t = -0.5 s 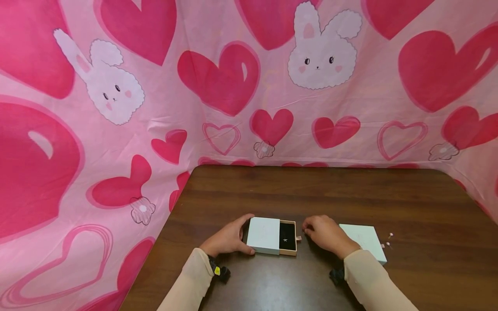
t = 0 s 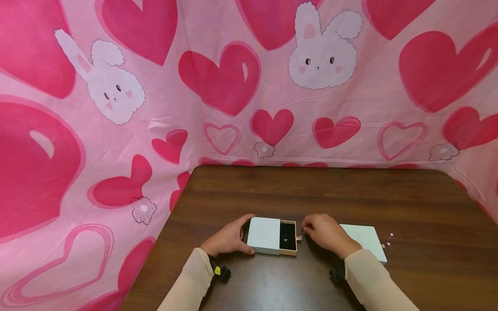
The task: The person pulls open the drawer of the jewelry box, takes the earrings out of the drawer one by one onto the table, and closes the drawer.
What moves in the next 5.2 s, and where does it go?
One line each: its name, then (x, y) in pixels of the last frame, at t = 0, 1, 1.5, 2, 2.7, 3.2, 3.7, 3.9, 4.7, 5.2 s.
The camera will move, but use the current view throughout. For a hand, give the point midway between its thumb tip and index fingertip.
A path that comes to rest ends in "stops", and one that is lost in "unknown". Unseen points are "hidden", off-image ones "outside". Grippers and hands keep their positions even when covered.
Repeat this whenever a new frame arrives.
right hand: (305, 232) (295, 233) (293, 235) (290, 237) (286, 240) (284, 243) stops

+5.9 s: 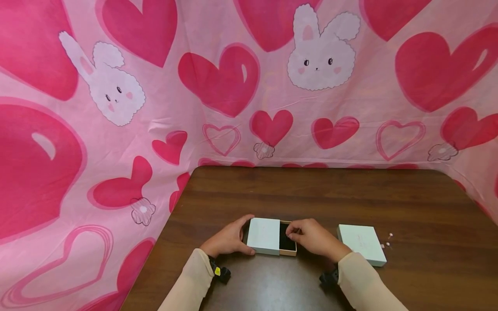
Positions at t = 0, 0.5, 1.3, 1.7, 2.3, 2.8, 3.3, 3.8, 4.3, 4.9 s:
small earring: (290, 236) (295, 236) (301, 235) (304, 237) (306, 239) (305, 241) stops
right hand: (288, 238) (293, 237) (302, 236) (304, 237) (306, 240) stops

